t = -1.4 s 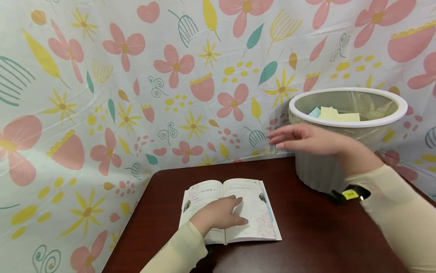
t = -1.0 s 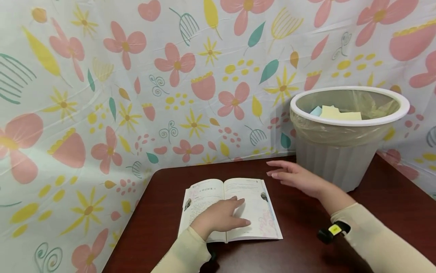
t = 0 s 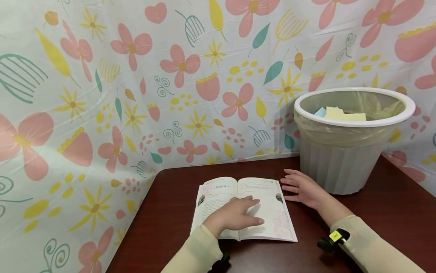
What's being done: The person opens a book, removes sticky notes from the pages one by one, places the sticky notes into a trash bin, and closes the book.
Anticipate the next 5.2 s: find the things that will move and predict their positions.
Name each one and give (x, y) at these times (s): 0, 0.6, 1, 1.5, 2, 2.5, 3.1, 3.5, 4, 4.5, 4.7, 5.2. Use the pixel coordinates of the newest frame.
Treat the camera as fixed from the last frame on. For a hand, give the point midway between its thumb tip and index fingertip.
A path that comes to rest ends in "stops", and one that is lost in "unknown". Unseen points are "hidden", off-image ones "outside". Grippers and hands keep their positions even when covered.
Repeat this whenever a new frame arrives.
paperback book: (241, 209) (243, 208) (242, 206) (241, 206) (239, 206) (239, 207) (239, 206) (235, 204) (227, 205) (219, 207) stops
left hand: (269, 210) (267, 205) (264, 200) (260, 199) (257, 197) (255, 197) (254, 197) (256, 195) (244, 182) (219, 174) (212, 175) (207, 180)
right hand: (291, 173) (290, 174) (280, 178) (274, 177) (274, 176) (275, 180) (279, 172) (272, 163) (250, 162) (228, 177) (224, 183) (217, 202)

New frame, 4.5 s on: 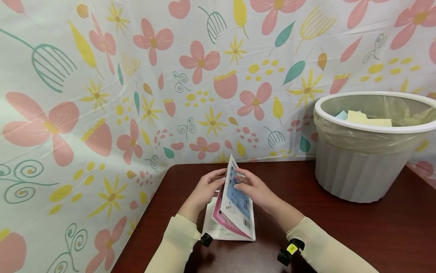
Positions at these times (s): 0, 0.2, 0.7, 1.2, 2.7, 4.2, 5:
paperback book: (232, 206) (230, 206) (228, 208) (232, 210) (240, 208) stops
left hand: (233, 173) (225, 173) (219, 178) (225, 183) (239, 186) (244, 197) (243, 196)
right hand: (242, 176) (237, 182) (230, 201) (233, 210) (257, 198) (267, 185) (261, 189)

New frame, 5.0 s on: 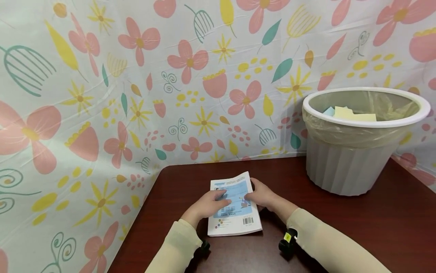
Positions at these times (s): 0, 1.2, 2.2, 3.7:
paperback book: (234, 205) (276, 196) (282, 199) hidden
left hand: (236, 195) (247, 189) (207, 182) unknown
right hand: (253, 187) (290, 168) (268, 172) unknown

